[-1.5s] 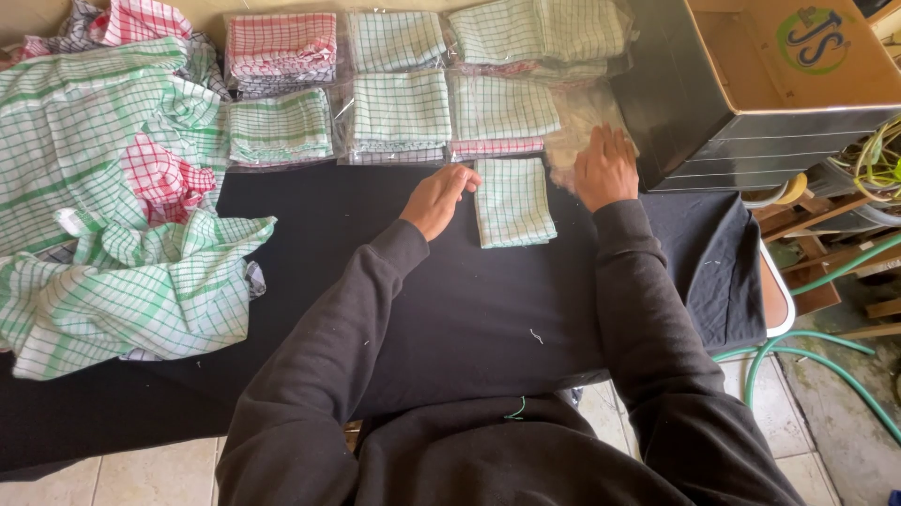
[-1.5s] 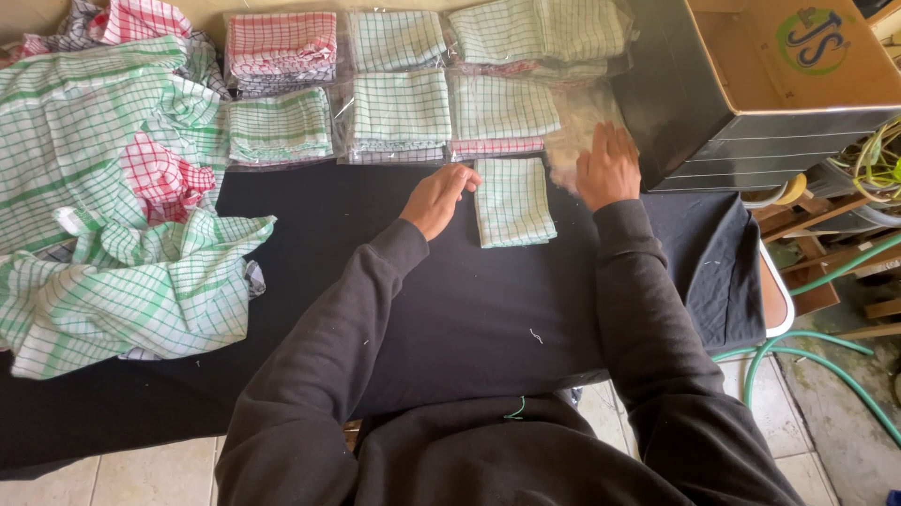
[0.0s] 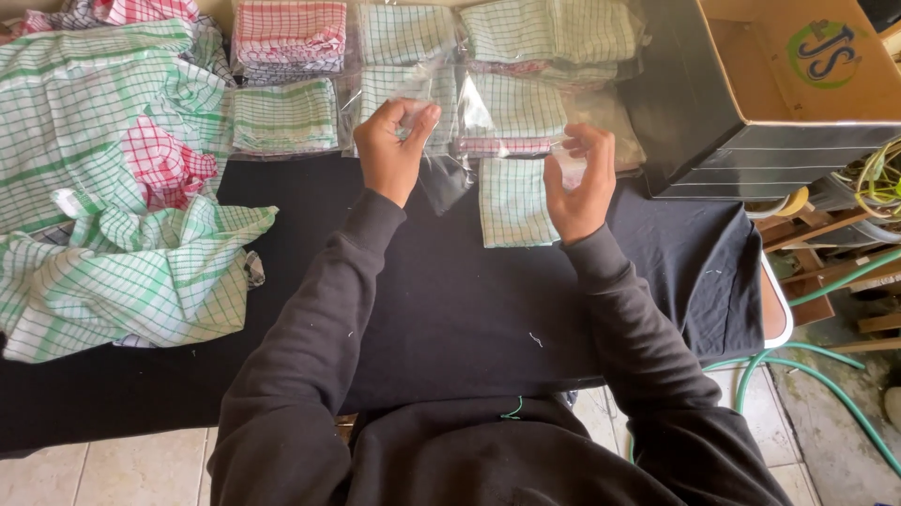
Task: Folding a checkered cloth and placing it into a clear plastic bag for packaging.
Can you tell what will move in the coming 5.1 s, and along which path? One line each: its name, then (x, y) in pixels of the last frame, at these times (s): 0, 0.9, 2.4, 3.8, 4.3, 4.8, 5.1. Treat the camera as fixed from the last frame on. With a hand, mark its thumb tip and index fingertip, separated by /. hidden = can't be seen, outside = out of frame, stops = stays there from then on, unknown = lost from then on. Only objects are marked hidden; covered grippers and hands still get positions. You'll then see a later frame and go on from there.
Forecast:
folded green checkered cloth: (515, 202) (515, 202) (515, 202) (517, 203) (518, 201) (507, 198) (500, 189)
clear plastic bag: (465, 148) (494, 165) (456, 150) (422, 144) (417, 143) (406, 134) (410, 129)
left hand: (437, 109)/(430, 110) (477, 167)/(476, 160) (417, 115)/(416, 79) (365, 84)/(381, 49) (355, 88)/(370, 50) (367, 104)/(382, 75) (404, 115)/(409, 91)
right hand: (551, 154)/(572, 129) (515, 176)/(504, 172) (499, 245)/(448, 195) (517, 188)/(532, 179) (524, 186)/(537, 153) (516, 173)/(522, 138) (516, 163)/(525, 135)

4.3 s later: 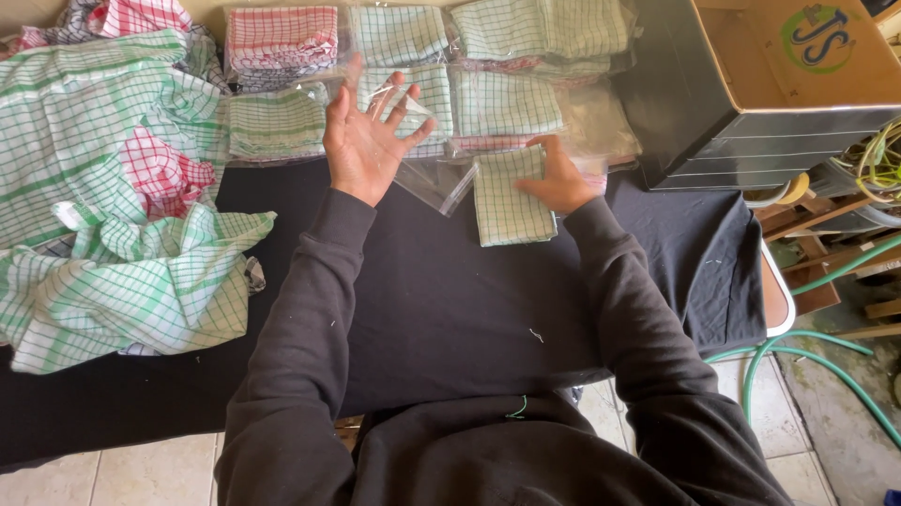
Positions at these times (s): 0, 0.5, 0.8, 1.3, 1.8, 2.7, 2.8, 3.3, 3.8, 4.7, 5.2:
folded green checkered cloth: (512, 198) (499, 195) (492, 187) (479, 192) (476, 192) (473, 199) (473, 200) (476, 195) (471, 189) (459, 174) (462, 171)
clear plastic bag: (408, 145) (397, 135) (401, 131) (415, 112) (438, 103) (443, 80) (444, 77) (439, 92) (425, 90) (413, 97) (414, 99)
left hand: (343, 93)/(358, 53) (357, 107)/(372, 78) (394, 117)/(399, 93) (434, 138)/(415, 98) (449, 152)/(429, 107) (470, 164)/(465, 106) (464, 159)/(463, 109) (468, 171)/(475, 113) (471, 154)/(463, 129) (439, 141)/(445, 96) (450, 155)/(455, 106)
right hand: (519, 183)/(530, 149) (508, 170)/(513, 135) (508, 160)/(516, 132) (496, 163)/(500, 141) (493, 168)/(502, 143) (496, 157)/(502, 149) (502, 158)/(509, 150) (510, 150)/(521, 143) (512, 152)/(525, 145) (490, 176)/(507, 159) (495, 168)/(513, 157)

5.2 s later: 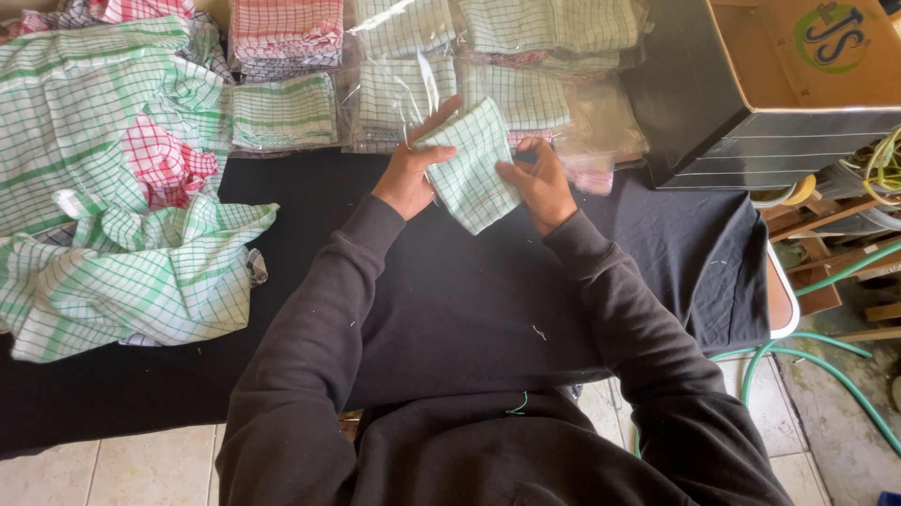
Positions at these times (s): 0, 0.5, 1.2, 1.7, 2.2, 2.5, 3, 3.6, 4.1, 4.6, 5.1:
folded green checkered cloth: (469, 166) (466, 147) (466, 146) (458, 157) (455, 161) (446, 152) (443, 146) (446, 151) stops
clear plastic bag: (421, 91) (430, 96) (437, 103) (436, 128) (448, 148) (442, 145) (443, 143) (448, 153) (452, 160) (452, 162) (459, 164)
left hand: (456, 149)/(462, 99) (434, 120)/(438, 79) (434, 141)/(455, 106) (410, 108)/(461, 105) (425, 116)/(475, 111) (418, 114)/(470, 108) (409, 108)/(473, 101) (418, 117)/(470, 107) (422, 118)/(462, 109) (428, 124)/(463, 115) (443, 123)/(468, 114)
right hand: (501, 163)/(520, 153) (496, 168)/(508, 147) (493, 165)/(510, 148) (478, 178)/(489, 158) (481, 177)/(497, 163) (508, 164)/(511, 130) (487, 176)/(465, 156) (491, 178)/(456, 156) (498, 179)/(455, 159) (501, 178)/(452, 162) (488, 183)/(450, 164)

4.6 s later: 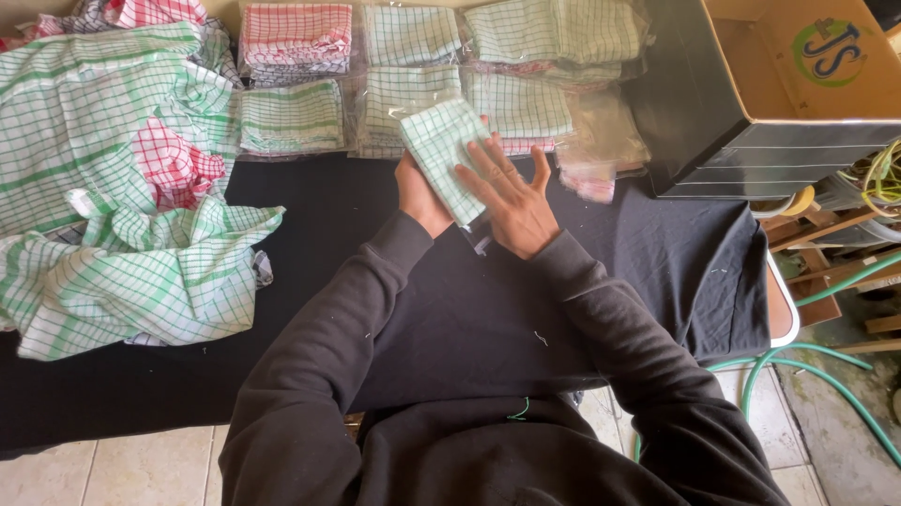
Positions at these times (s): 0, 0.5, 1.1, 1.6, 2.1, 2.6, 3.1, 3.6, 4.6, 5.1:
folded green checkered cloth: (449, 159) (455, 157) (481, 150) (476, 172) (454, 184) (436, 194) (426, 209) (430, 218) (439, 223) (441, 224)
clear plastic bag: (456, 170) (463, 172) (488, 154) (482, 173) (471, 187) (450, 201) (438, 216) (446, 230) (455, 232) (455, 234)
left hand: (433, 133)/(467, 124) (448, 132)/(472, 123) (453, 138)/(441, 124) (453, 143)/(442, 154) (434, 143)/(424, 162) (403, 153)/(422, 126) (402, 173)/(420, 133) (413, 178)/(432, 143) (426, 186)/(447, 157) (435, 197)/(458, 165)
right hand: (504, 186)/(456, 170) (491, 191)/(454, 172) (514, 170)/(497, 151) (513, 188)/(515, 180) (509, 205)/(515, 207) (474, 242)/(465, 202) (450, 258)/(437, 222) (444, 256)/(415, 231) (436, 253)/(402, 234) (443, 253)/(402, 236)

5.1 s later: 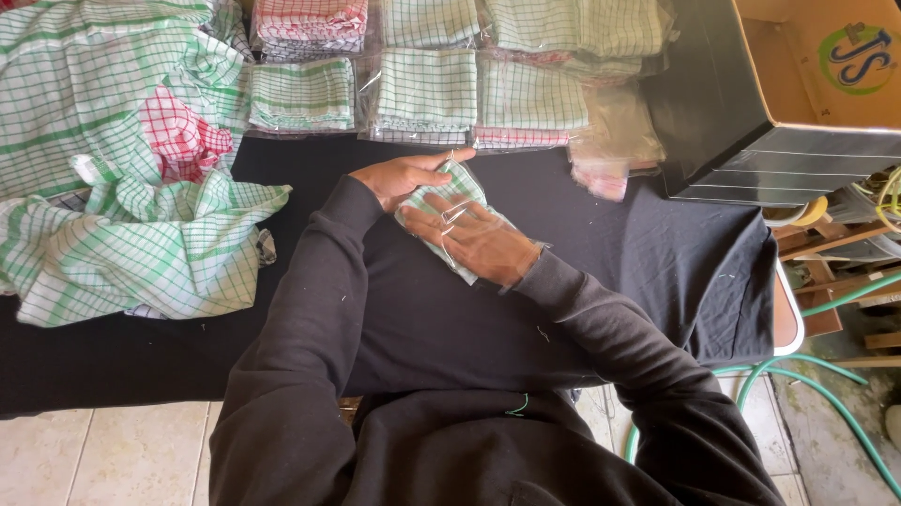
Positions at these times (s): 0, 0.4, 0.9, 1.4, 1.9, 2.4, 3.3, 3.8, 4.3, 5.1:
folded green checkered cloth: (450, 214) (450, 204) (448, 159) (462, 123) (516, 178) (503, 174) (544, 131) (434, 46) (315, 88) (306, 80)
clear plastic bag: (465, 225) (470, 214) (463, 166) (478, 120) (526, 169) (509, 166) (564, 128) (445, 47) (323, 88) (313, 80)
left hand: (446, 186)/(471, 154) (437, 166)/(457, 133) (414, 175)/(428, 94) (441, 138)/(444, 82) (495, 166)/(504, 139) (491, 123)/(504, 112) (502, 119)/(469, 94) (343, 38)/outside (271, 87)/(262, 75) (331, 127)/(314, 122)
right hand: (451, 243)/(411, 223) (459, 234)/(425, 209) (503, 200)/(468, 176) (539, 174)/(551, 122) (552, 150)/(586, 105) (511, 160)/(520, 149) (552, 154)/(550, 119) (553, 152)/(557, 121) (548, 156)/(548, 140) (532, 167)/(529, 152)

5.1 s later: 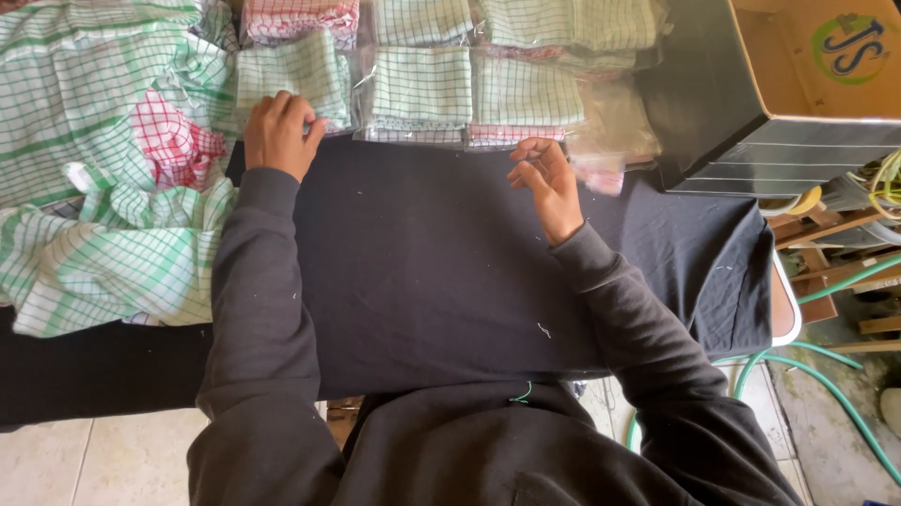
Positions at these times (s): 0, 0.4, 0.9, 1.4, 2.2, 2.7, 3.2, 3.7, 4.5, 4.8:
folded green checkered cloth: (290, 83) (329, 78) stops
clear plastic bag: (297, 83) (339, 79) stops
loose green checkered cloth: (80, 93) (80, 93) (73, 83) (146, 103) (505, 164) (500, 171) (495, 191) (500, 187) (452, 136) (463, 175)
left hand: (322, 127)/(304, 123) (225, 101)/(229, 99) (101, 105)/(115, 97) (289, 36)/(302, 30) (463, 160)/(470, 148) (449, 126)/(452, 120) (484, 169)/(484, 148) (475, 158)/(465, 153) (354, 67)/(331, 62) (413, 172)/(414, 103)
right hand: (525, 164)/(521, 148) (510, 173)/(505, 165) (508, 175)/(499, 171) (508, 178)/(503, 176) (594, 126)/(578, 126) (579, 145)/(572, 135) (517, 168)/(513, 164) (591, 153)/(566, 141) (675, 151)/(655, 132) (625, 130)/(618, 131)

